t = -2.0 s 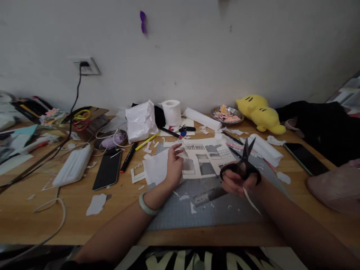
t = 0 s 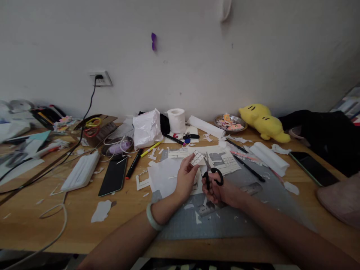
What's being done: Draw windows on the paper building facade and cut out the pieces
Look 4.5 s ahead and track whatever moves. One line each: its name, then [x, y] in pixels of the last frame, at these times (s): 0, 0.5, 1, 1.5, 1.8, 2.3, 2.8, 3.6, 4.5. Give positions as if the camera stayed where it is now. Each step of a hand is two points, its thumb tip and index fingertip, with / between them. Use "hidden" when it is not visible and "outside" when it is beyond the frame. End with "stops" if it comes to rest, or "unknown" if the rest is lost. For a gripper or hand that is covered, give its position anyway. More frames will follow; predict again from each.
black-handled scissors: [210, 173] [211, 172] [210, 172] [209, 173] [208, 174] [207, 177] [205, 179] [205, 181] [207, 175]
small paper piece with drawn circles: [199, 159] [200, 162] [199, 163] [196, 162] [195, 161] [192, 160] [190, 159] [189, 159] [194, 160]
left hand: [198, 165]/[195, 154] [203, 169]/[199, 160] [203, 170]/[199, 162] [199, 169]/[195, 160] [196, 167]/[192, 158] [193, 165]/[188, 156] [191, 163]/[187, 152] [190, 163]/[185, 151] [194, 162]/[192, 162]
right hand: [206, 174]/[204, 184] [206, 175]/[205, 183] [206, 176]/[207, 183] [205, 177]/[207, 184] [204, 181]/[208, 186] [203, 183]/[208, 188] [203, 186]/[209, 191] [201, 189]/[212, 192] [203, 182]/[209, 188]

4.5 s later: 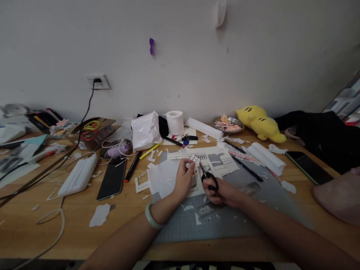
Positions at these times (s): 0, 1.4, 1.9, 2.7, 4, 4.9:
small paper piece with drawn circles: [193, 161] [193, 165] [189, 163] [185, 160] [190, 161] [194, 163]
left hand: [193, 164]/[192, 163] [195, 166]/[189, 163] [191, 163]/[183, 159] [187, 162]/[181, 159] [189, 162]/[187, 165] [198, 168]/[196, 165]
right hand: [203, 184]/[208, 189] [202, 177]/[206, 188] [201, 179]/[206, 189] [201, 181]/[206, 190] [201, 177]/[207, 188] [202, 175]/[208, 186]

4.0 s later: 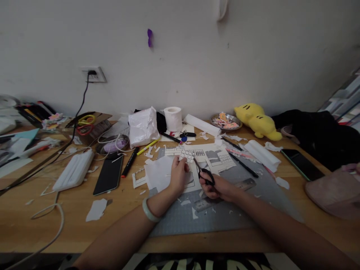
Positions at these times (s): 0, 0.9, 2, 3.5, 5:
left hand: [186, 158]/[184, 161] [195, 164]/[193, 161] [193, 163]/[191, 162] [190, 159]/[187, 160] [192, 160]/[189, 161]

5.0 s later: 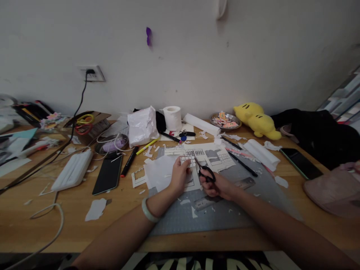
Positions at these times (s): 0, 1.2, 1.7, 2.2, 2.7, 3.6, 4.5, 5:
small paper piece with drawn circles: [188, 161] [186, 160] [187, 161] [186, 161] [189, 161] [195, 161] [196, 160] [194, 158]
left hand: [191, 160]/[188, 160] [190, 159]/[187, 161] [190, 160]/[187, 162] [190, 161]/[187, 160] [192, 160]/[189, 162] [202, 164]/[198, 166] [196, 166]/[193, 167] [194, 165]/[191, 165]

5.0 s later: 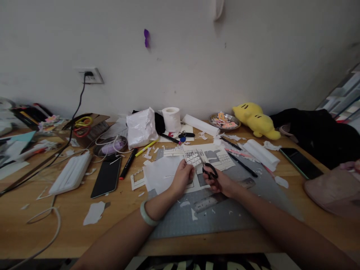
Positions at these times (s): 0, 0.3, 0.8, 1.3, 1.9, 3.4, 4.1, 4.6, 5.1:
black-handled scissors: [207, 168] [207, 168] [207, 167] [206, 167] [206, 168] [210, 166] [211, 161] [205, 169] [206, 172]
small paper piece with drawn circles: [193, 160] [192, 159] [194, 160] [194, 161] [194, 160] [197, 162] [185, 156] [186, 157] [189, 158]
left hand: [194, 166]/[191, 166] [193, 166]/[190, 165] [193, 167]/[190, 166] [194, 168]/[191, 167] [194, 168]/[191, 167] [200, 164]/[201, 173] [192, 160]/[193, 169] [191, 159]/[189, 172] [195, 159]/[198, 169]
right hand: [202, 167]/[207, 178] [203, 167]/[207, 177] [202, 167]/[207, 177] [202, 167]/[207, 177] [202, 168]/[207, 177] [206, 163]/[205, 175] [212, 158]/[206, 175] [204, 167]/[203, 184] unknown

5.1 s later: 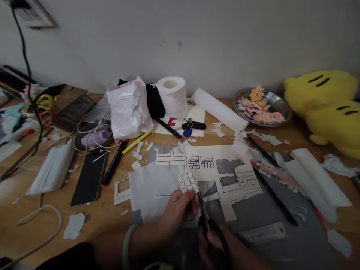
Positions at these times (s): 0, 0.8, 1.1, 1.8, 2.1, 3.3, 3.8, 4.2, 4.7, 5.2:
small paper piece with drawn circles: [187, 184] [190, 188] [189, 189] [189, 184] [190, 180] [187, 184] [188, 188] [191, 193] [190, 195] [189, 191]
left hand: [197, 189]/[198, 208] [200, 196]/[201, 216] [199, 196]/[199, 216] [194, 189]/[191, 209] [193, 186]/[189, 206] [196, 191]/[193, 213] [192, 187]/[195, 212] [198, 194]/[198, 215] [198, 198]/[197, 217] [196, 192]/[196, 212]

